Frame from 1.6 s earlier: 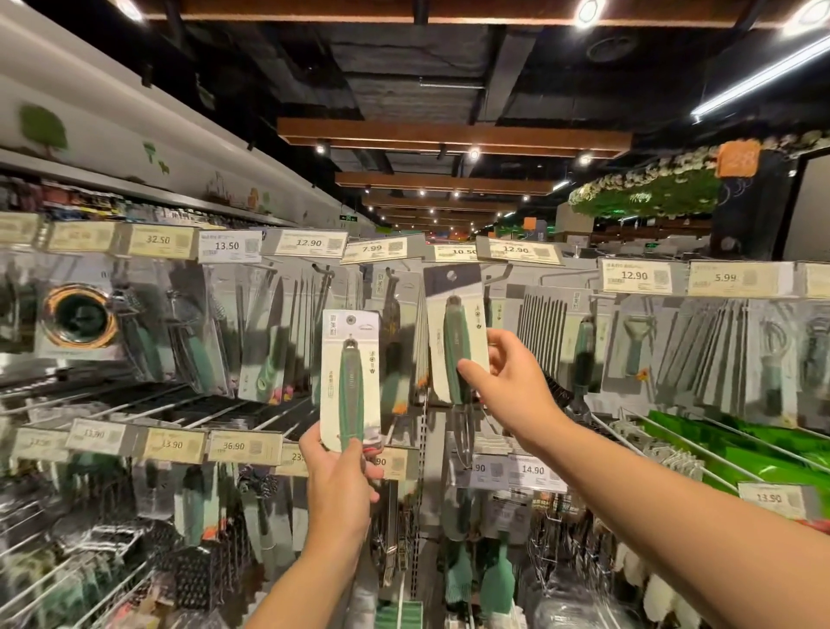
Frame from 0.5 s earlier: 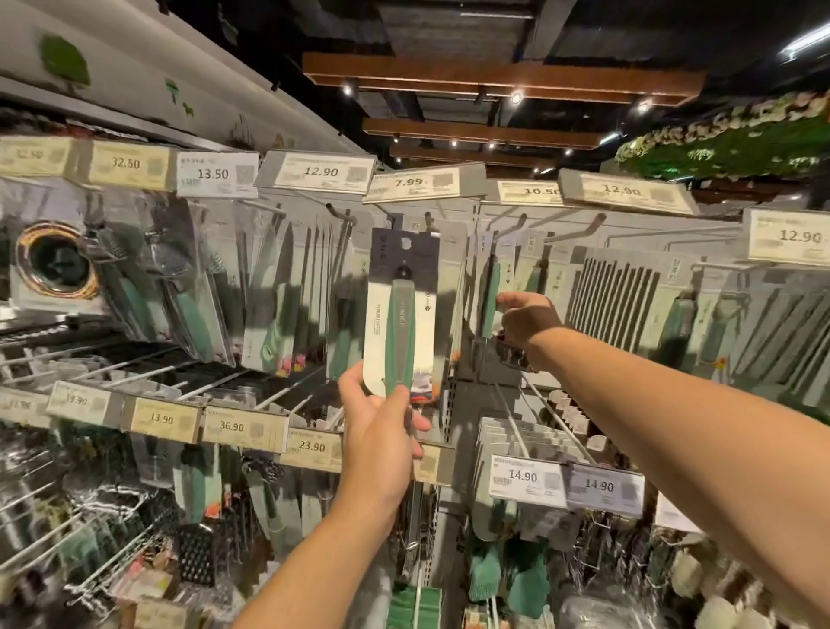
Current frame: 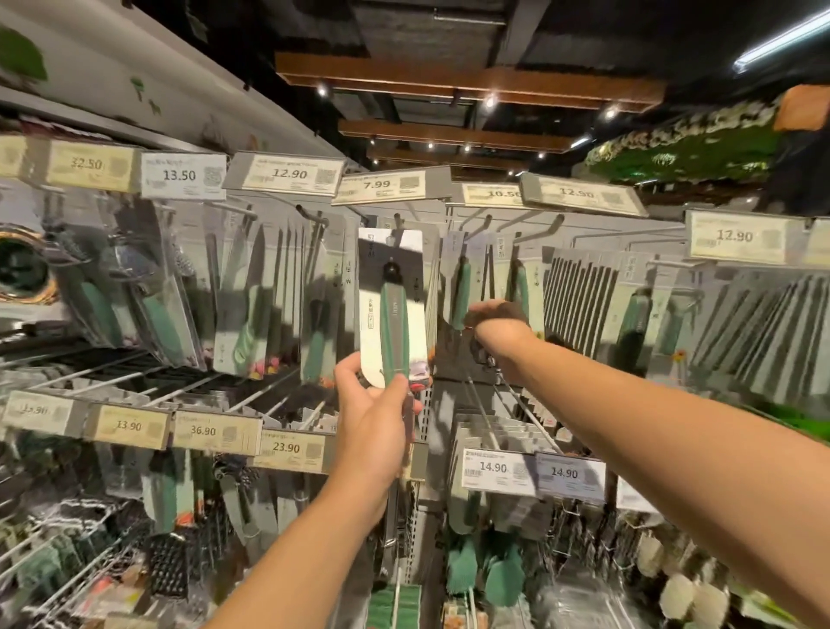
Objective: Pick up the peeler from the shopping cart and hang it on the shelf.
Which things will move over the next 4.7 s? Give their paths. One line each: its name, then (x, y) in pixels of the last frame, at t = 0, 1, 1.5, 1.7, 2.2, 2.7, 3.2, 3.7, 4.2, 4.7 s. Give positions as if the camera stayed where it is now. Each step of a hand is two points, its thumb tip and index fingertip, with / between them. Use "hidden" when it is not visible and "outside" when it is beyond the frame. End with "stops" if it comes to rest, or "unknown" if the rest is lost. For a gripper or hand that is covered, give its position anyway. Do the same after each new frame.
green peeler on white card: (394, 331) (509, 346) (481, 321) (476, 306) (459, 302) (463, 296) (463, 296) hidden hidden hidden
left hand: (398, 367)/(375, 343) (413, 415)/(417, 399) (401, 416)/(399, 395) (407, 414)/(400, 387) (379, 395)/(372, 368) (433, 395)/(412, 370) outside unknown
right hand: (471, 326)/(468, 311) (517, 360)/(533, 320) (491, 320)/(496, 279) (491, 322)/(493, 302) (481, 316)/(471, 282) (481, 353)/(475, 342) outside unknown

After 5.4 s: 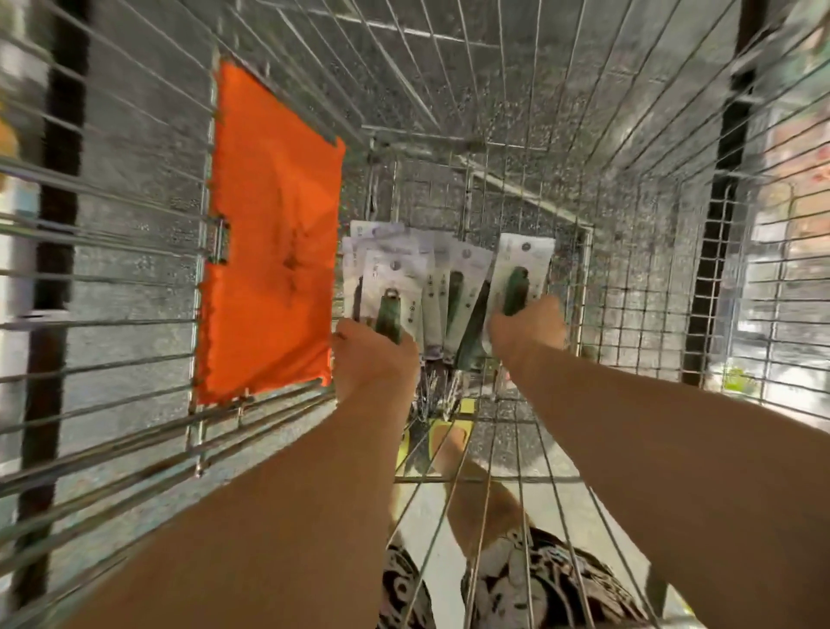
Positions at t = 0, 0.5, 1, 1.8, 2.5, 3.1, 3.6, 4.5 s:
green peeler on white card: (516, 298) (452, 307) (413, 305) (454, 302) (486, 268) outside hidden hidden
left hand: (412, 330)/(354, 327) (422, 321)/(365, 316) (365, 295)/(365, 310) (417, 289)/(398, 298) (453, 267)/(462, 271) (718, 54)/(709, 221) unknown
right hand: (497, 308)/(528, 312) (429, 320)/(443, 309) (393, 326)/(417, 303) (424, 312)/(444, 309) (435, 256)/(469, 273) outside/(721, 79) unknown

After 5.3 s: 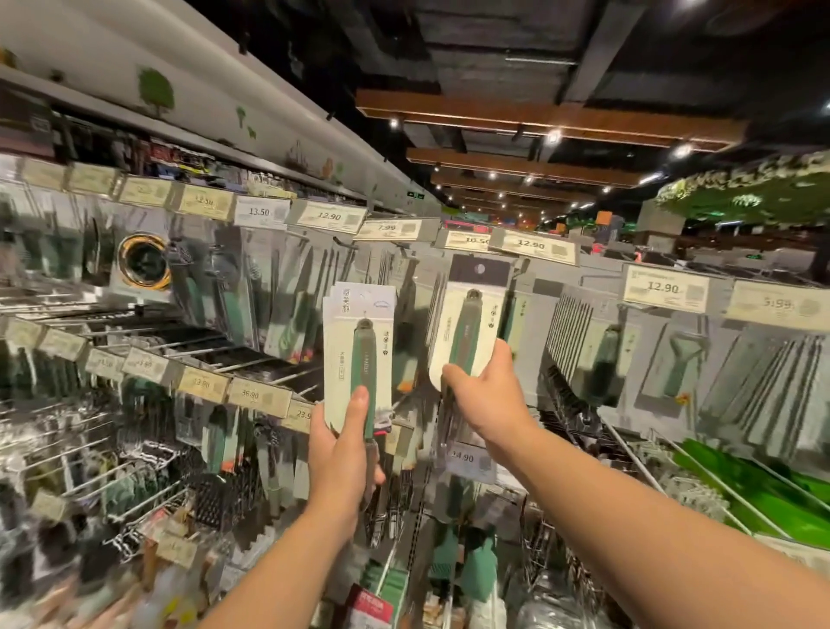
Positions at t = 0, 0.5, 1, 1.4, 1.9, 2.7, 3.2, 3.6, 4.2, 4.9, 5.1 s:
green peeler on white card: (464, 340) (462, 323) (464, 319) (456, 322) (456, 322) hidden hidden hidden hidden hidden hidden
green peeler on white card: (363, 376) (366, 348) (364, 336) (400, 355) (412, 353) (469, 337) (462, 322) (464, 320) (450, 321) hidden hidden
green peeler on white card: hidden hidden hidden hidden (372, 341) (384, 362) (383, 356) (378, 363) (412, 348) (462, 357) (465, 351)
green peeler on white card: hidden hidden hidden hidden (361, 342) (353, 356) (353, 343) (350, 343) (380, 340) (399, 351) (387, 354)
left hand: (358, 387)/(329, 382) (362, 359)/(337, 358) (359, 348)/(346, 347) (384, 376)/(383, 374) (402, 385)/(393, 369) (385, 390)/(383, 382) (373, 387)/(393, 388) (366, 393)/(384, 400) (405, 374)/(403, 372) (406, 381)/(404, 379) (395, 388)/(393, 387)
right hand: (451, 366)/(470, 343) (453, 342)/(490, 339) (476, 351)/(485, 339) (467, 363)/(466, 367) (404, 400)/(417, 392) (460, 370)/(485, 358) (456, 351)/(466, 353) (473, 359)/(464, 342) (442, 335)/(438, 345) (443, 363)/(474, 355) (453, 358)/(479, 344)

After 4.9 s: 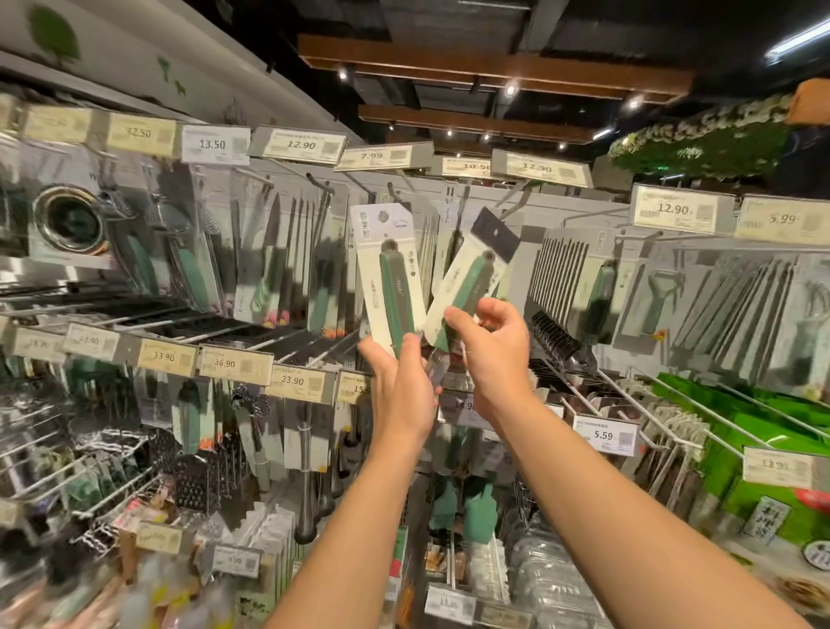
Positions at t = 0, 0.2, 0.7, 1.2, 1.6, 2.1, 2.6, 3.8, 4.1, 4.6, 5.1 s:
green peeler on white card: (467, 298) (471, 290) (469, 277) (450, 270) (449, 264) (449, 264) hidden hidden hidden hidden hidden
green peeler on white card: (396, 298) (381, 303) (370, 308) (379, 299) (395, 301) (413, 288) (469, 276) (455, 267) (455, 267) hidden hidden
left hand: (407, 330)/(402, 329) (393, 340)/(392, 338) (381, 347)/(382, 338) (390, 335)/(393, 327) (391, 339)/(375, 317) (423, 325)/(414, 300) (422, 318)/(431, 322) (407, 332)/(391, 323) (406, 335)/(385, 330) outside unknown
right hand: (445, 308)/(475, 298) (455, 301)/(481, 284) (464, 296)/(484, 266) (449, 285)/(464, 281) (468, 288)/(463, 272) (416, 319)/(434, 293) (467, 295)/(491, 273) (465, 311)/(469, 313) (444, 310)/(446, 308) outside unknown

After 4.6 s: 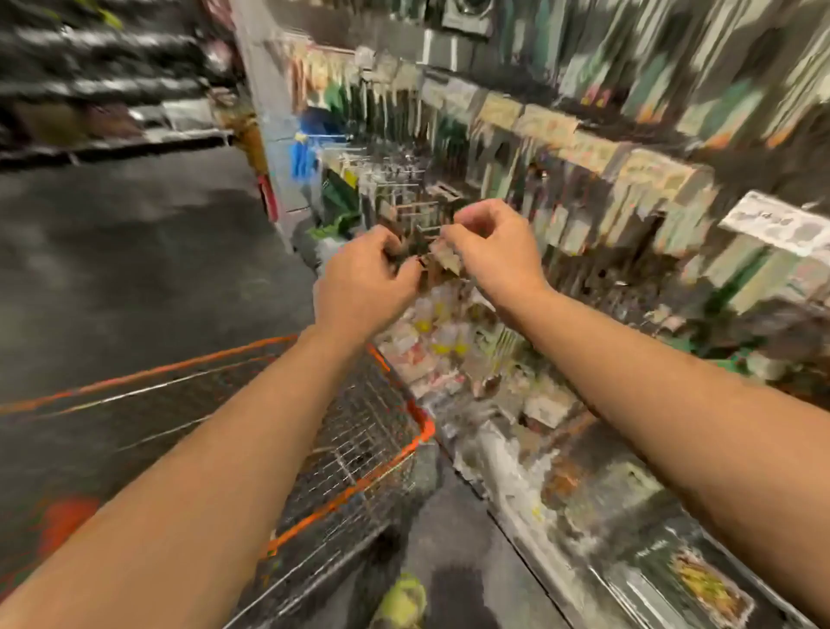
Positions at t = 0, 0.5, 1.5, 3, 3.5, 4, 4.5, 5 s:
green peeler on white card: hidden hidden (229, 530) (199, 490) (187, 375) (424, 198) outside outside
green peeler on white card: hidden hidden hidden (178, 509) (176, 389) (386, 226) (681, 90) (714, 66)
left hand: (419, 258)/(402, 256) (164, 520)/(158, 531) (204, 583)/(171, 580) (178, 495)/(201, 507) (205, 393)/(210, 381) (423, 280)/(405, 235) (724, 163)/(672, 108) (755, 118)/(719, 75)
right hand: (439, 230)/(453, 228) (220, 466)/(231, 454) (196, 582)/(233, 558) (195, 502)/(210, 507) (199, 390)/(219, 381) (427, 232)/(447, 210) outside outside

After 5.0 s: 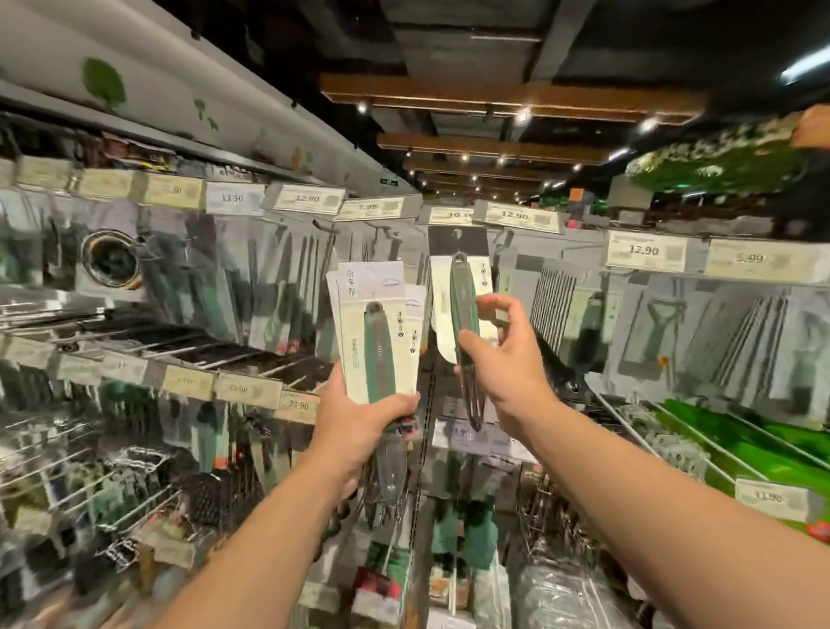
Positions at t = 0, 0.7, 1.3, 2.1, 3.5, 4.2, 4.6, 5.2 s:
green peeler on white card: (464, 311) (455, 300) (432, 305) (432, 305) hidden hidden hidden hidden
green peeler on white card: (379, 361) (363, 328) (370, 343) (386, 356) (452, 311) (435, 303) (435, 303) hidden
green peeler on white card: hidden hidden hidden hidden (379, 359) (374, 360) (389, 341) (451, 317)
green peeler on white card: hidden hidden hidden hidden (343, 358) (337, 358) (355, 346) (376, 367)
left hand: (425, 400)/(383, 360) (401, 372)/(380, 340) (411, 365)/(387, 344) (387, 355)/(396, 356) (384, 383)/(350, 351) (380, 390)/(372, 358) (401, 372)/(381, 340) (376, 375)/(374, 347)
right hand: (464, 337)/(475, 300) (466, 331)/(464, 305) (410, 340)/(396, 329) (399, 408)/(411, 373) (449, 352)/(470, 327) (440, 352)/(445, 337) (392, 395)/(409, 355) (446, 367)/(469, 338)

